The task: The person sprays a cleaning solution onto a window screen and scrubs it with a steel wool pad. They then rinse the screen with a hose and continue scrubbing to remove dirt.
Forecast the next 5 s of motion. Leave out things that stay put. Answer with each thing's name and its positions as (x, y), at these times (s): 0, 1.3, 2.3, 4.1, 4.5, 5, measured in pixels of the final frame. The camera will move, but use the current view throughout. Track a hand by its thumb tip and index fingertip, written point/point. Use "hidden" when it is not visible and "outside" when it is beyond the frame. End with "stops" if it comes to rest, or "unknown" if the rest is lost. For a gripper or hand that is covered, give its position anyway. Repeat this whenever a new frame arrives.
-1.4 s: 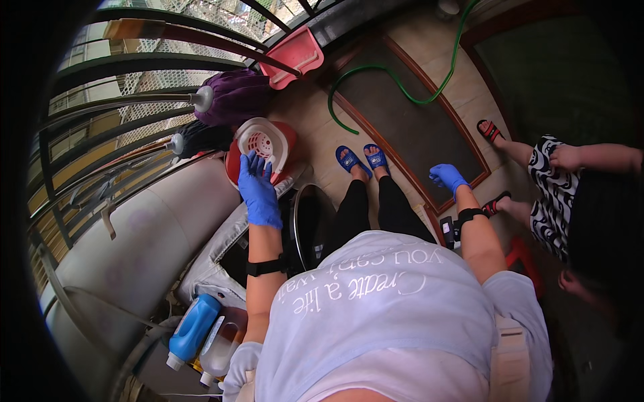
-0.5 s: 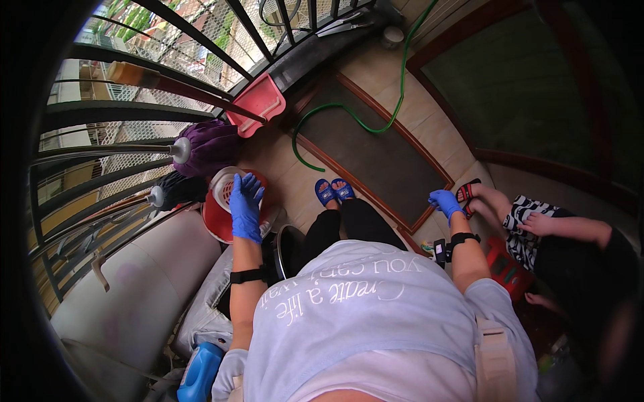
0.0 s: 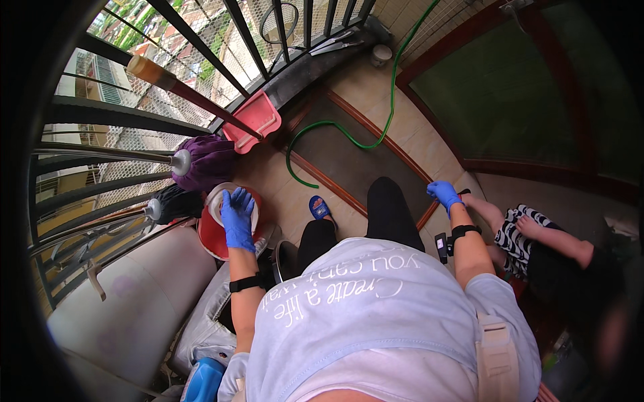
left hand: (223, 191)/(240, 188) (377, 164)/(376, 158) (475, 283)/(465, 272) (470, 278)/(462, 283) (479, 229)/(471, 229) (446, 225)/(437, 227)
right hand: (427, 187)/(427, 191) (440, 73)/(438, 76) (445, 100)/(449, 101) (462, 173)/(458, 169) (453, 156)/(446, 150) (408, 154)/(401, 149)

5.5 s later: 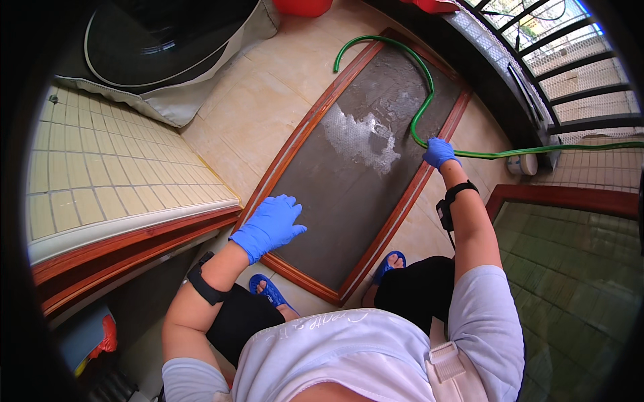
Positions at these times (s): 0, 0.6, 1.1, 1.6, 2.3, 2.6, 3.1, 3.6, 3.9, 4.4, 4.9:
green garden hose: (458, 153) (458, 190) (522, 204) (467, 251) (482, 161) stops
spray bottle with white trigger: (205, 286) (205, 286) (205, 286) (205, 286) (205, 286) (205, 286) (205, 286) (207, 288) (208, 283) (256, 247) (376, 166)
left hand: (303, 229)/(296, 208) (310, 218)/(303, 202) (313, 222)/(307, 205) (308, 223)/(302, 205) (254, 251)/(245, 225) (213, 286)/(208, 270) (217, 323)/(219, 325) (213, 278)/(204, 282) (205, 278)/(204, 284) (267, 238)/(260, 248) (291, 190)/(286, 190)
right hand: (427, 155)/(430, 149) (454, 183)/(453, 196) (516, 189)/(514, 199) (462, 244)/(463, 245) (427, 136)/(428, 131) (364, 167)/(367, 161) (354, 189)/(356, 184) (338, 200)/(338, 192) (318, 210)/(316, 201) (261, 254)/(253, 210) (364, 146)/(374, 120)

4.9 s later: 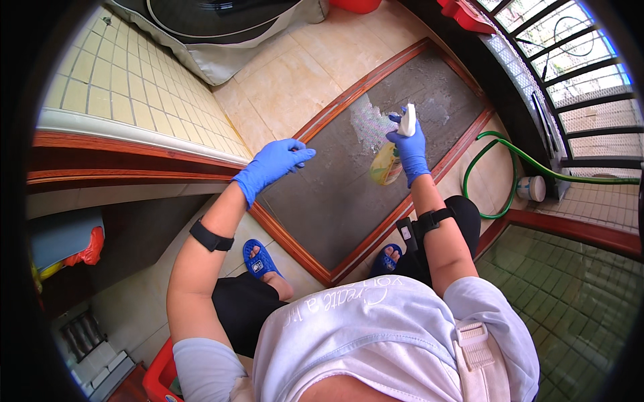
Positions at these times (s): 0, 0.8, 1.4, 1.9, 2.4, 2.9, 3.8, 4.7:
spray bottle with white trigger: (392, 153) (427, 142) (493, 150) (496, 142) (496, 142) (472, 103) (480, 118) (426, 168)
left hand: (311, 152)/(305, 154) (271, 185)/(268, 184) (277, 189)/(271, 187) (282, 189)/(274, 185) (280, 192)/(273, 186) (284, 194)/(275, 188) (283, 187)/(275, 178) (266, 214)/(264, 224)
right hand: (384, 132)/(398, 112) (436, 112)/(439, 111) (504, 124)/(504, 125) (507, 117)/(510, 118) (504, 115)/(505, 114) (476, 73)/(480, 74) (485, 91)/(488, 92) (400, 141)/(398, 129)

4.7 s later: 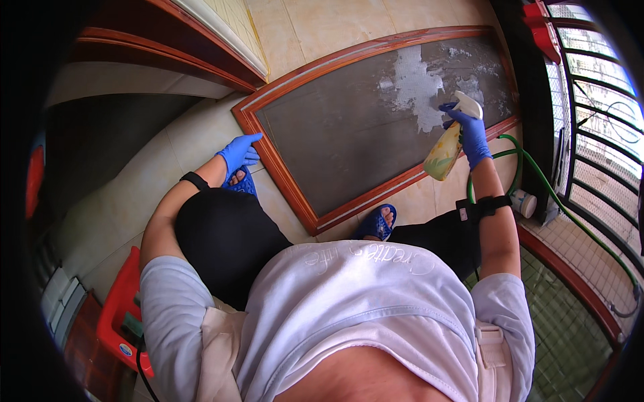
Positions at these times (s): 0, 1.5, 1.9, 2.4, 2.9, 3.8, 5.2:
spray bottle with white trigger: (449, 143) (430, 207) (437, 203) (439, 195) (462, 152) (408, 189) (258, 140)
left hand: (259, 135)/(250, 146) (262, 128)/(254, 131) (312, 122)/(302, 123) (315, 120)/(305, 121) (316, 118)/(306, 119) (275, 129)/(269, 132) (217, 133)/(230, 126)
right hand: (449, 110)/(448, 96) (428, 179)/(430, 178) (439, 173)/(443, 171) (441, 163)/(441, 163) (472, 126)/(471, 125) (394, 165)/(395, 156) (241, 158)/(244, 143)

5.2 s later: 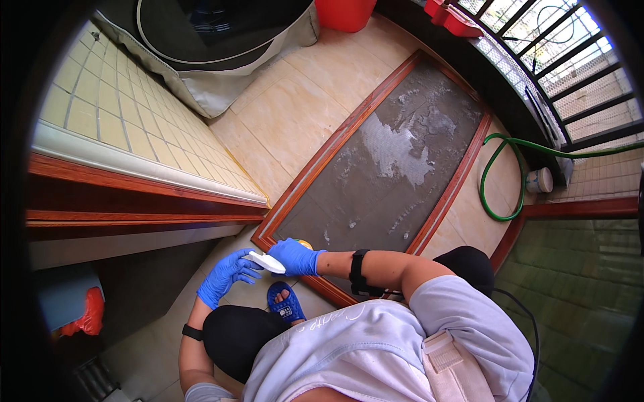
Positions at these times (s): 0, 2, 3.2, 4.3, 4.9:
spray bottle with white trigger: (285, 255) (216, 286) stops
right hand: (274, 275)/(272, 262) (476, 178)/(473, 179) (472, 151)/(464, 156) (543, 252)/(539, 245) (488, 187)/(487, 186)

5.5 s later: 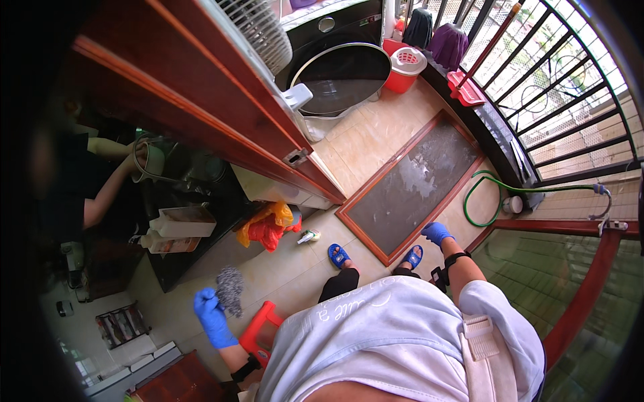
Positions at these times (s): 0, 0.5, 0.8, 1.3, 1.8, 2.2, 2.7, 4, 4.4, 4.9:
steel wool pad: (229, 289) (417, 235) (414, 239) (433, 218) (415, 186) (374, 209) (408, 168) (372, 201) (422, 167) (436, 179)
wood-framed window screen: (411, 187) (411, 187) (411, 187) (411, 187) (411, 187) (411, 187) (402, 192) (399, 197) stops
left hand: (214, 299)/(209, 294) (409, 239)/(411, 237) (409, 249)/(410, 246) (355, 222)/(351, 219) (351, 213)/(336, 208) (347, 218)/(330, 214) (343, 219)/(330, 222) (341, 223)/(332, 222) (341, 221)/(332, 221) (355, 208)/(346, 204)
right hand: (421, 232)/(423, 231) (422, 223)/(408, 230) (409, 231)/(402, 233) (427, 210)/(430, 211) (413, 188)/(421, 179) (380, 210)/(380, 199) (405, 171)/(410, 165) (379, 201)/(376, 197) (414, 170)/(414, 170) (432, 181)/(433, 180)

